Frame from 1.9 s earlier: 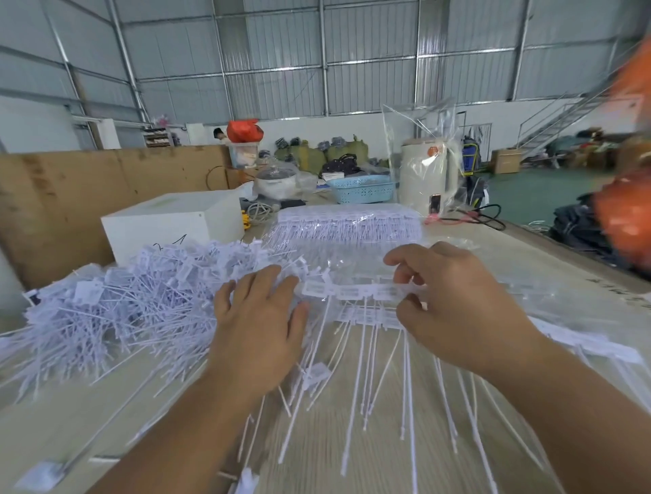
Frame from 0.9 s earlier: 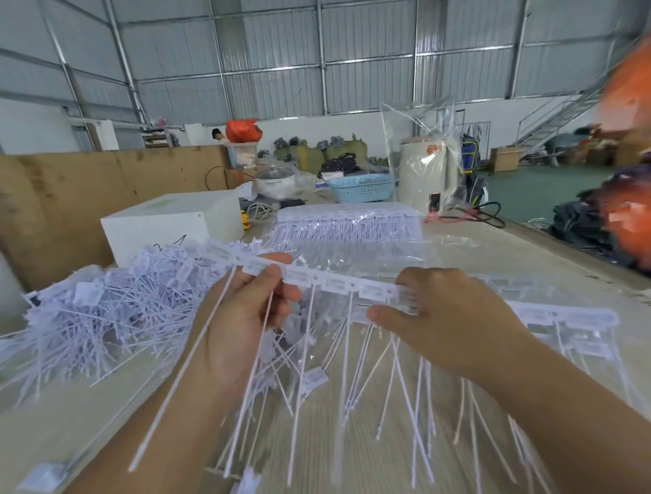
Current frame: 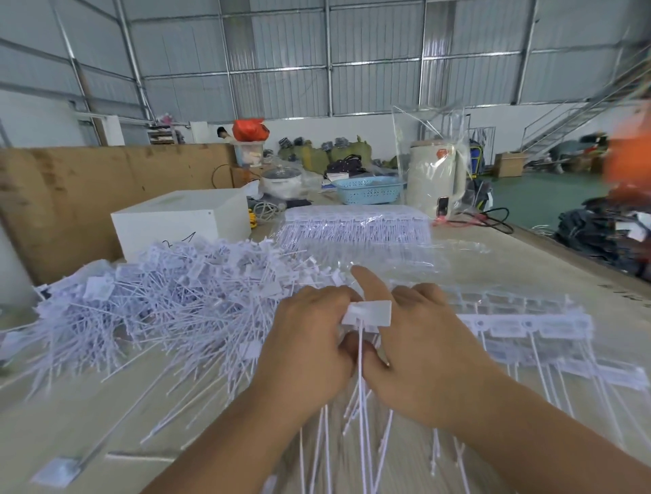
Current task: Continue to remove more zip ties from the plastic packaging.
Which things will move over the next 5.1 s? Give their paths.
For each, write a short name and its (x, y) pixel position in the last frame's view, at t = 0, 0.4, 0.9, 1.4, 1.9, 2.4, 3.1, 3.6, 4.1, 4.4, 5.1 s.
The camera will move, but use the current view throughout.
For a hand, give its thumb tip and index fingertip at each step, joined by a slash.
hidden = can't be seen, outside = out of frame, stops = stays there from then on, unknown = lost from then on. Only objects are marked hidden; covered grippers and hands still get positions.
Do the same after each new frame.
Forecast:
strip of white zip ties: (427, 322) (385, 309) (382, 322) (355, 283) (371, 305) (381, 282) (371, 332) (364, 316) (365, 332) (375, 336) (374, 329)
left hand: (355, 333)/(361, 319) (328, 306)/(312, 307) (358, 341)/(382, 335) (323, 294)/(317, 301) (370, 320)/(361, 308) (388, 324)/(372, 274) (369, 355)/(326, 359) (356, 277)/(316, 326) (356, 295)/(360, 310) (375, 319)/(381, 326) (396, 357)/(363, 335)
right hand: (365, 343)/(353, 271) (381, 318)/(398, 273) (377, 338)/(388, 334) (384, 270)/(388, 257) (371, 290)/(354, 272) (391, 270)/(378, 263) (383, 337)/(399, 352) (348, 310)/(365, 319) (362, 336)/(394, 352) (373, 343)/(390, 358) (371, 320)/(409, 339)

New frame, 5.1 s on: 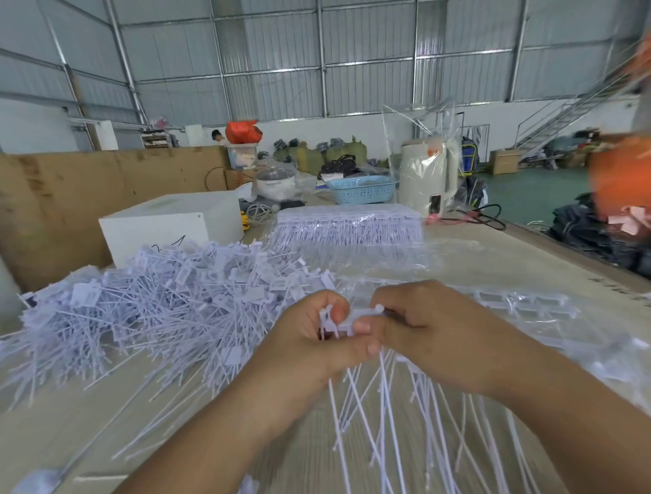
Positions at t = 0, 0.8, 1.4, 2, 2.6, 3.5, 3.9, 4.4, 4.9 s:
strip of white zip ties: (356, 328) (357, 326) (346, 338) (350, 313) (346, 336) (344, 346) (336, 324) (339, 336) (348, 346)
left hand: (378, 356)/(344, 334) (364, 335)/(363, 312) (339, 366)/(346, 341) (373, 311)/(359, 296) (366, 334)/(363, 343) (381, 360)/(372, 355) (375, 299)/(355, 313) (367, 343)/(372, 325) (376, 363)/(371, 355)
right hand: (353, 319)/(393, 337) (354, 326)/(352, 283) (361, 325)/(390, 334) (373, 289)/(375, 266) (362, 318)/(418, 340) (363, 326)/(362, 344) (375, 271)/(375, 289) (352, 318)/(348, 281) (358, 341)/(324, 284)

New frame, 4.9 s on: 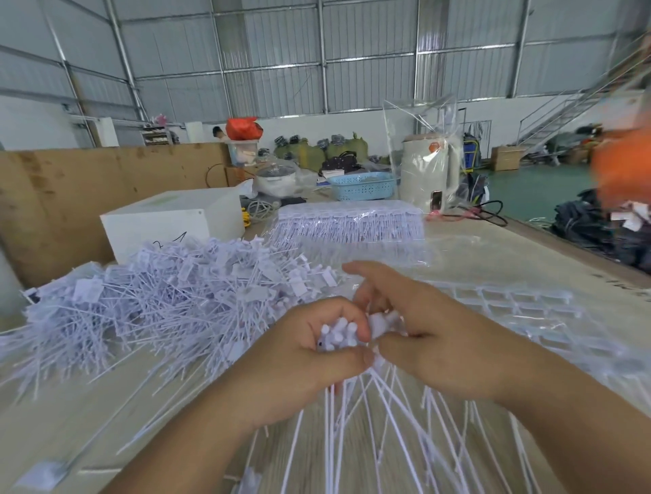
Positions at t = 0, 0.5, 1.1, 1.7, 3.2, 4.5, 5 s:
strip of white zip ties: (351, 340) (343, 342) (331, 313) (343, 326) (326, 314) (310, 300) (318, 309)
left hand: (379, 357)/(373, 349) (371, 365)/(363, 359) (359, 301)/(338, 311) (368, 342)/(385, 292) (343, 317)/(341, 298) (320, 280)/(321, 271) (339, 300)/(345, 283)
right hand: (360, 336)/(326, 279) (380, 338)/(374, 348) (349, 294)/(374, 291) (357, 322)/(352, 239) (336, 300)/(358, 314) (387, 249)/(411, 293) (362, 310)/(365, 283)

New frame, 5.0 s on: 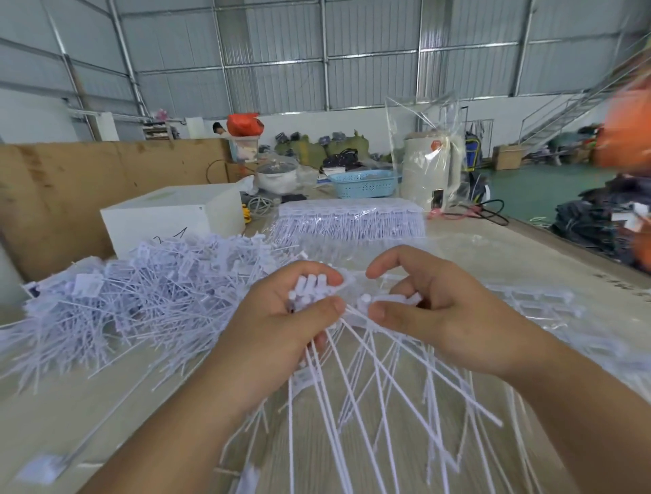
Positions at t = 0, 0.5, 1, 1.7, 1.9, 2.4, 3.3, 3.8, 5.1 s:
strip of white zip ties: (320, 306) (262, 287) (335, 333) (319, 333) (317, 323) (325, 306) (334, 330) (319, 301) (316, 296)
left hand: (341, 297)/(348, 280) (269, 270)/(278, 255) (347, 349)/(366, 330) (348, 351)/(343, 339) (349, 328)/(339, 325) (354, 305)/(342, 304) (374, 343)/(359, 336) (341, 279)/(334, 280) (340, 300)/(332, 275)
right hand: (365, 307)/(368, 280) (374, 301)/(406, 299) (359, 335)/(370, 328) (352, 332)/(401, 347) (347, 316)/(396, 332) (386, 248)/(414, 282) (356, 335)/(380, 341) (353, 271)/(377, 304) (305, 357)/(319, 267)

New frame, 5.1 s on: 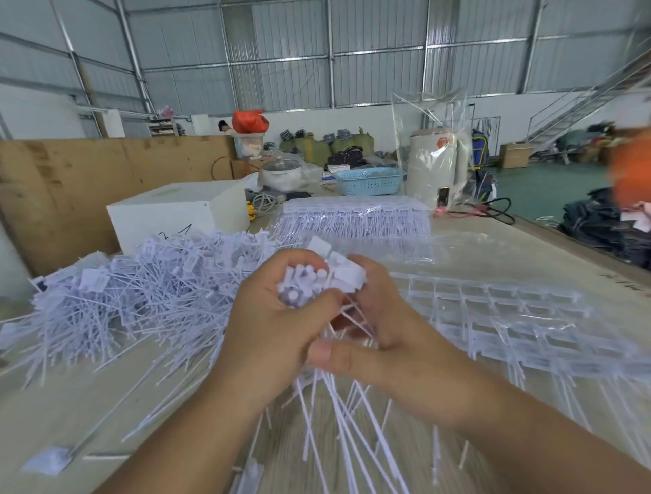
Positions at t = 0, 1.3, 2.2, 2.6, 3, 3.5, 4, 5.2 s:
strip of white zip ties: (320, 293) (413, 261) (240, 266) hidden hidden hidden hidden hidden
strip of white zip ties: (493, 351) (493, 351) (493, 351) (493, 351) (493, 351) (498, 346) (491, 350) (503, 342)
clear plastic packaging bag: (483, 313) (483, 313) (483, 313) (483, 313) (483, 313) (487, 308) (485, 308) (503, 314)
left hand: (344, 298)/(336, 272) (423, 357)/(411, 304) (241, 283)/(228, 273) (261, 283)/(236, 263) (270, 285)/(245, 257) (374, 360)/(374, 322) (364, 367)/(355, 312) (368, 325)/(365, 311)
right hand: (309, 354)/(323, 264) (386, 256)/(363, 282) (334, 330)/(338, 305) (351, 342)/(356, 326) (352, 352)/(362, 328) (372, 343)/(374, 314) (385, 335)/(389, 304) (354, 320)/(358, 307)

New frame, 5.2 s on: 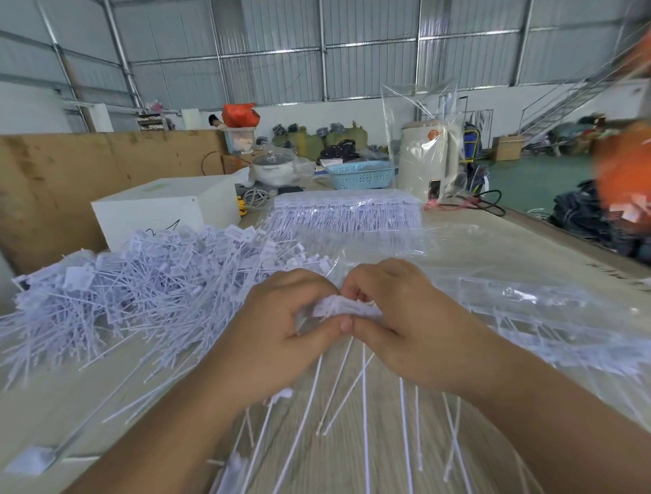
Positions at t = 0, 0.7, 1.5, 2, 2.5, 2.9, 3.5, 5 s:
strip of white zip ties: (478, 331) (469, 318) (445, 312) (423, 303) (418, 285) (464, 288) (350, 252) (373, 266)
left hand: (353, 318)/(350, 304) (333, 344)/(310, 332) (324, 307)/(323, 266) (289, 267)/(302, 246) (292, 262)/(291, 220) (369, 294)/(357, 250) (256, 239)/(243, 234) (350, 304)/(328, 240)
right hand: (339, 313)/(343, 300) (381, 287)/(403, 301) (372, 284)/(401, 300) (337, 288)/(361, 287) (377, 280)/(381, 280) (385, 294)/(379, 286) (377, 262)/(393, 253) (393, 271)/(409, 267)

